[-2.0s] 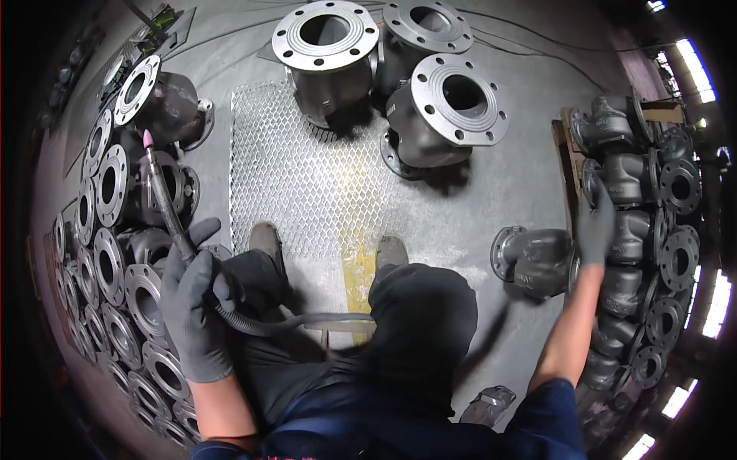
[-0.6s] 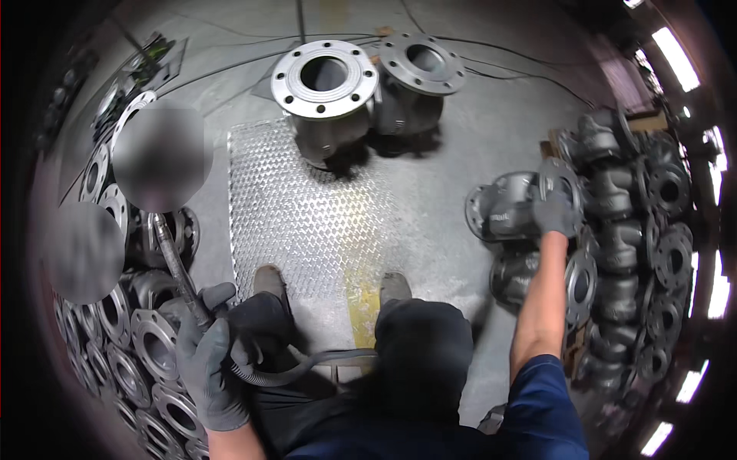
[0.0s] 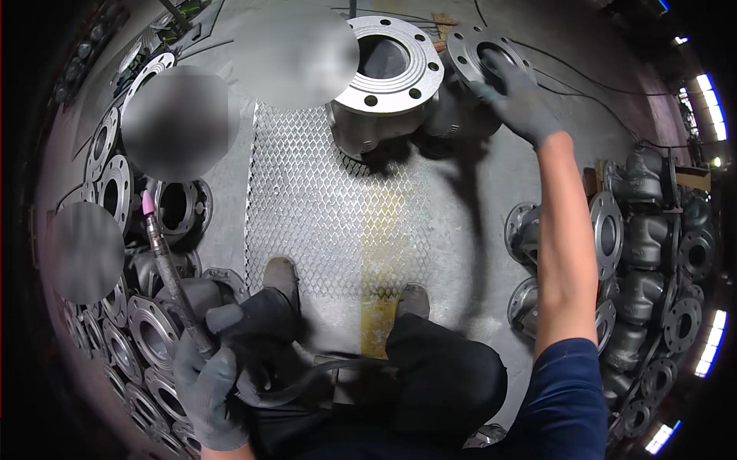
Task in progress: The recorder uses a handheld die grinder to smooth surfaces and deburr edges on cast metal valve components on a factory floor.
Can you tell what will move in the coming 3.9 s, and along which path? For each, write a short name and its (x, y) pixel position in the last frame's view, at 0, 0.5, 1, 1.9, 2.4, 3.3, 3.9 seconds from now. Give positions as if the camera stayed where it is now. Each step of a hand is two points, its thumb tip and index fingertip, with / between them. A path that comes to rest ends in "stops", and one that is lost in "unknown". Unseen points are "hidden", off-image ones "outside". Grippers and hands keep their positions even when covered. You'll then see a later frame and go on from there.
die grinder with pink tip: (173, 279) (167, 286) (172, 303) (234, 293) (215, 313) (425, 129) (451, 181)
flanged cast metal valve body: (474, 90) (486, 111) (529, 137) (534, 130) stops
left hand: (220, 358)/(225, 314) (220, 366)/(225, 321) (211, 368)/(216, 323) (271, 365)/(285, 320) (235, 330)/(250, 287) (428, 199)/(418, 185) (463, 237)/(450, 225)
right hand: (482, 84)/(499, 56) (463, 112)/(505, 88) (557, 119)/(573, 101) (428, 230)/(431, 198) (458, 246)/(467, 237) (413, 259)/(420, 258) (455, 302)/(463, 301)

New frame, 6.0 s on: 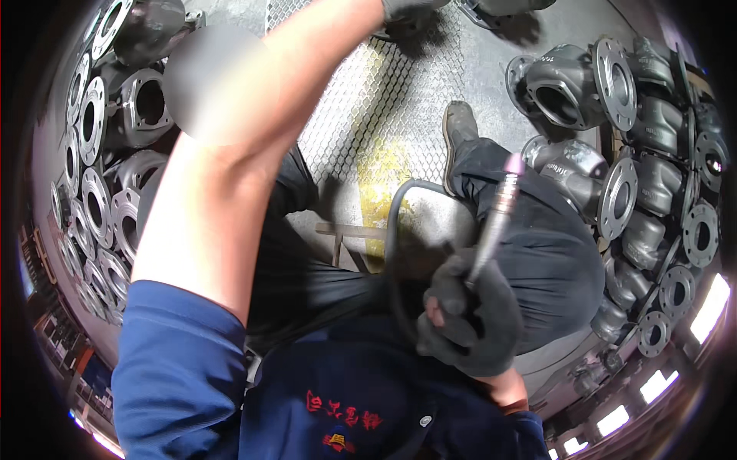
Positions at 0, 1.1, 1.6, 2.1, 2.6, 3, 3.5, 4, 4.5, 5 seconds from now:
die grinder with pink tip: (489, 242) (698, 137) (674, 124) (630, 85) (460, 83) (452, 103) (496, 121) (534, 127) (515, 124) (397, 187)
flanged cast metal valve body: (403, 25) (403, 25) outside (371, 57) (356, 126) (369, 140) (394, 139) (419, 115) (402, 130) (361, 136)
left hand: outside (416, 3)/outside outside (362, 88)/(382, 57) (302, 152)/(269, 105) (299, 148)/(294, 145) (338, 135)/(329, 137) (408, 100)/(394, 88) (395, 111)/(397, 73) (325, 127)/(287, 107)
right hand: (504, 266)/(459, 271) (698, 138)/(685, 111) (665, 135)/(641, 110) (627, 104)/(605, 79) (444, 91)/(453, 85) (431, 116)/(435, 113) (473, 127)/(472, 124) (510, 126)/(516, 115) (482, 131)/(495, 108) (373, 194)/(389, 148)

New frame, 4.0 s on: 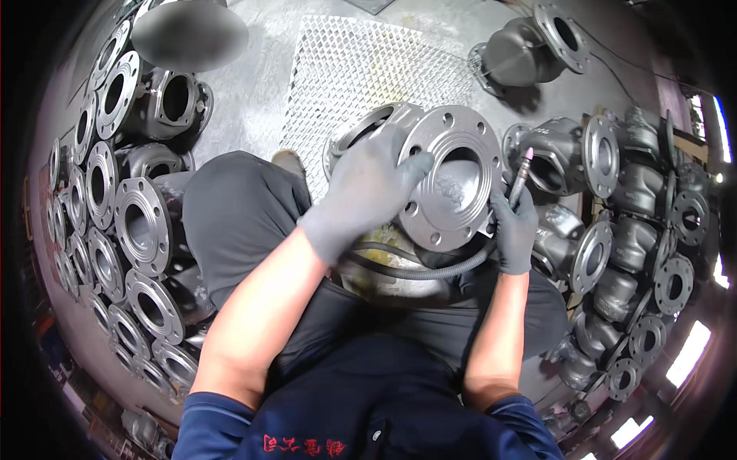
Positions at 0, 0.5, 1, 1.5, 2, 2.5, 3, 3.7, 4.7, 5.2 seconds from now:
die grinder with pink tip: (516, 190) (500, 188) (394, 234) (466, 192) (462, 201) (442, 204) (440, 208) (438, 205) (418, 197) (427, 172)
flanged cast metal valve body: (417, 170) (402, 191) (369, 193) (373, 183) (379, 170) (365, 163) (361, 161) (349, 157) (365, 148) (355, 144)
left hand: (414, 161)/(403, 147) (404, 169)/(408, 135) (338, 172)/(303, 145) (335, 215)/(293, 189) (337, 218)/(278, 153) (300, 194)/(258, 128) (307, 196)/(262, 134) (294, 199)/(247, 139) (330, 106)/(292, 92) (326, 108)/(284, 89)
right hand: (495, 188)/(501, 178) (471, 193)/(485, 173) (372, 238)/(391, 199) (451, 207)/(449, 186) (460, 211)/(462, 190) (443, 215)/(445, 193) (440, 221)/(440, 205) (439, 216)/(439, 198) (422, 211)/(422, 180) (435, 182)/(418, 160)

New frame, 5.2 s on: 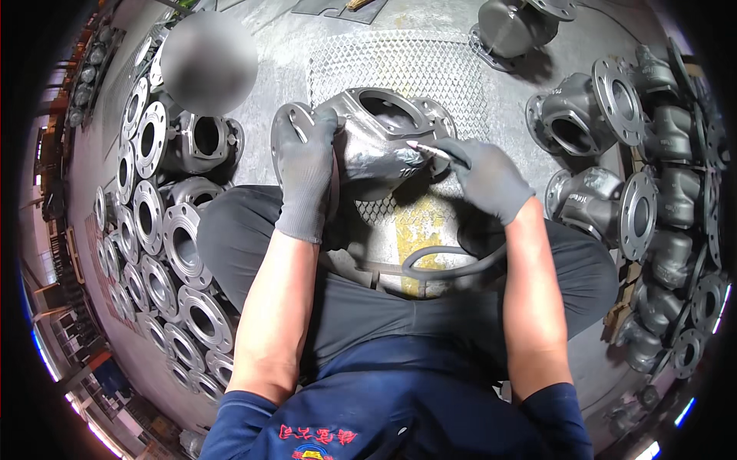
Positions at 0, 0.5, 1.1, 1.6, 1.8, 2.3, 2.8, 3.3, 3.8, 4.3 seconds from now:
die grinder with pink tip: (442, 154) (440, 134) (441, 132) (453, 187) (440, 183) (419, 163) (418, 164) (447, 142) (447, 157) (451, 163)
left hand: (330, 114)/(295, 107) (330, 114)/(295, 108) (331, 114)/(300, 110) (316, 104)/(289, 110) (310, 103)/(289, 108) (294, 100)/(289, 116) (296, 100)/(282, 117) (313, 107)/(290, 107) (333, 111)/(301, 100) (333, 111)/(304, 99)
right hand: (452, 162)/(431, 145) (469, 137)/(435, 126) (464, 132)/(443, 126) (455, 196)/(451, 173) (440, 196)/(437, 173) (418, 173)/(418, 148) (416, 175)/(416, 150) (464, 152)/(439, 130) (471, 160)/(440, 150) (472, 164)/(443, 155)

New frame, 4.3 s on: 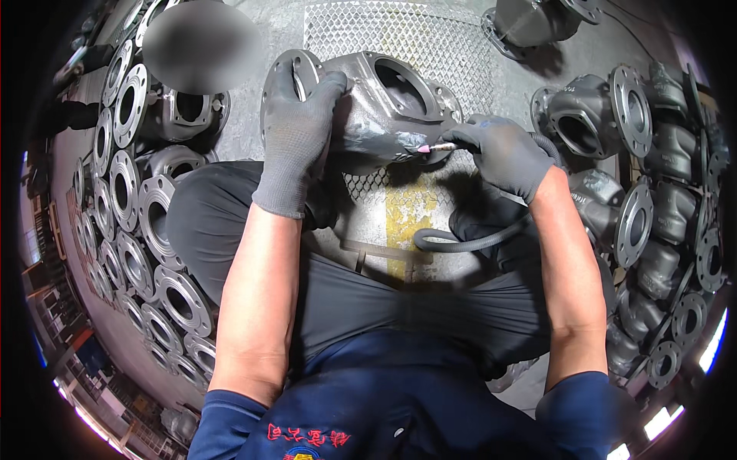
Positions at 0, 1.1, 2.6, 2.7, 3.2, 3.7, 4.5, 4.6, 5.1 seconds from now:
die grinder with pink tip: (456, 146) (439, 145) (442, 117) (443, 115) (409, 130) (405, 111) (399, 140) (399, 140) (373, 152)
left hand: (335, 77)/(302, 63) (331, 75)/(294, 65) (299, 74)/(294, 76) (298, 75)/(297, 75) (296, 87)/(294, 83) (309, 89)/(287, 82) (306, 81)/(295, 76) (306, 80)/(292, 75) (300, 76)/(305, 77)
right hand: (479, 150)/(449, 137) (447, 161)/(430, 133) (448, 128)/(435, 108) (450, 126)/(434, 108) (419, 142)/(399, 113) (421, 127)/(390, 107) (408, 154)/(398, 123) (404, 157)/(395, 126) (376, 167)/(373, 130)

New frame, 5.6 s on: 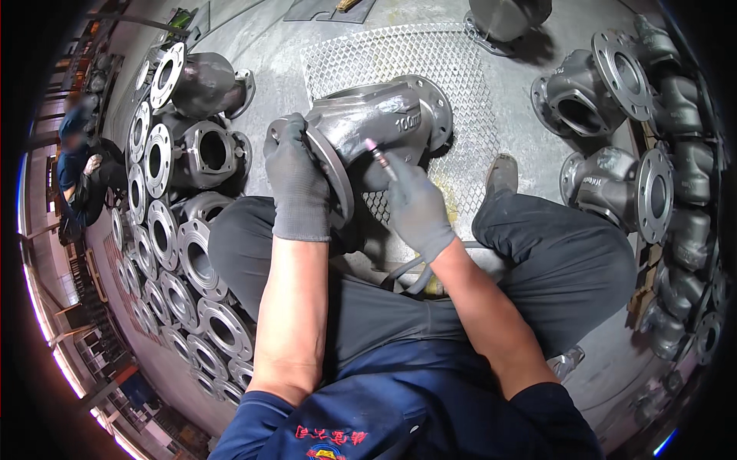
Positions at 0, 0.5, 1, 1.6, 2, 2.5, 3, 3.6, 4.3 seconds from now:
die grinder with pink tip: (390, 172) (382, 163) (379, 163) (384, 164) (382, 165) (458, 147) (386, 167) (395, 123) (392, 121)
flanged cast metal valve body: (363, 136) (359, 131) (359, 132) (363, 130) (362, 128) (366, 132) (365, 158) (357, 150) (357, 150)
left hand: (296, 115)/(303, 118) (284, 110)/(297, 112) (285, 110)/(296, 114) (285, 106)/(297, 109) (291, 102)/(300, 108) (364, 203)/(321, 135) (334, 192)/(292, 129) (332, 171)/(296, 107) (346, 176)/(321, 105)
right hand: (397, 183)/(391, 156) (385, 179)/(382, 147) (383, 184)/(377, 154) (384, 176)/(384, 147) (389, 179)/(386, 154) (454, 152)/(457, 129) (393, 181)/(390, 158) (415, 126)/(401, 122) (421, 115)/(406, 116)

